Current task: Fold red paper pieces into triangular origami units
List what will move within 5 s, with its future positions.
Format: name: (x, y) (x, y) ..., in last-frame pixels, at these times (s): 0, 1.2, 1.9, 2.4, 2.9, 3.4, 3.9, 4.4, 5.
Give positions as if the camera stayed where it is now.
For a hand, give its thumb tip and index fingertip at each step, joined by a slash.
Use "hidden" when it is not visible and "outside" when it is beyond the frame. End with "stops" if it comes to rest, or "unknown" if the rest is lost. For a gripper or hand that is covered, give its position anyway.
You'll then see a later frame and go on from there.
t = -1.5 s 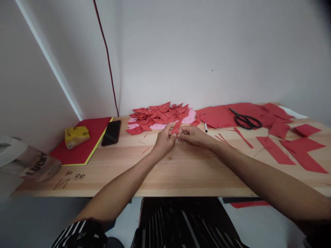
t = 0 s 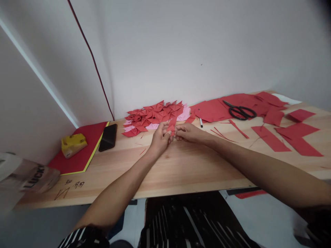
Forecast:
left hand: (173, 131)/(171, 126) (172, 134)/(170, 132) (172, 134)/(171, 133) (173, 134)/(171, 134) stops

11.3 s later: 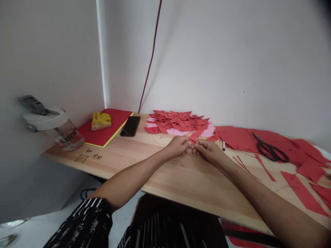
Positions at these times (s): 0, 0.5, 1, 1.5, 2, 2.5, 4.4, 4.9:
small red folded paper piece: (195, 136) (196, 137) (199, 137) (197, 140) (196, 142) stops
left hand: (190, 144)/(189, 149) (190, 143)/(189, 149) (192, 144)/(189, 149) (191, 144)/(188, 148) (190, 144)/(188, 149) (189, 141)/(188, 141) (195, 145)/(194, 125) (195, 141)/(190, 128)
right hand: (192, 146)/(195, 151) (193, 145)/(194, 151) (192, 144)/(195, 151) (199, 137)/(196, 145) (198, 139)/(198, 147) (201, 137)/(199, 145) unknown

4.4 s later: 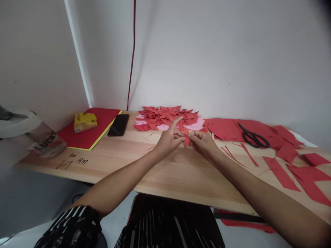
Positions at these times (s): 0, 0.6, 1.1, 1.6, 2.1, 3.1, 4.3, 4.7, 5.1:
left hand: (185, 140)/(184, 120) (185, 135)/(180, 123) (184, 134)/(183, 128) (185, 134)/(186, 130) (183, 134)/(187, 135) (181, 136)/(184, 136) (184, 134)/(184, 142) (182, 130)/(183, 138) (182, 130)/(184, 138)

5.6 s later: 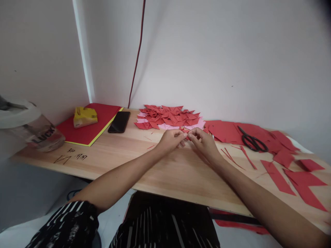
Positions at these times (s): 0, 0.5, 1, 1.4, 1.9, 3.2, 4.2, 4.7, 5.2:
right hand: (189, 135)/(189, 137) (188, 135)/(189, 138) (187, 135)/(189, 137) (187, 135)/(188, 135) (187, 137)/(188, 139) (187, 136)/(190, 146) (186, 137)/(188, 145) (188, 137)/(187, 133) (189, 136)/(189, 137)

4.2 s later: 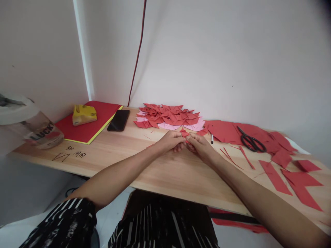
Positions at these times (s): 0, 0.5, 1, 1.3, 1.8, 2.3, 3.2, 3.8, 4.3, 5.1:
right hand: (186, 136)/(187, 144) (188, 137)/(187, 132) (189, 135)/(188, 136) stops

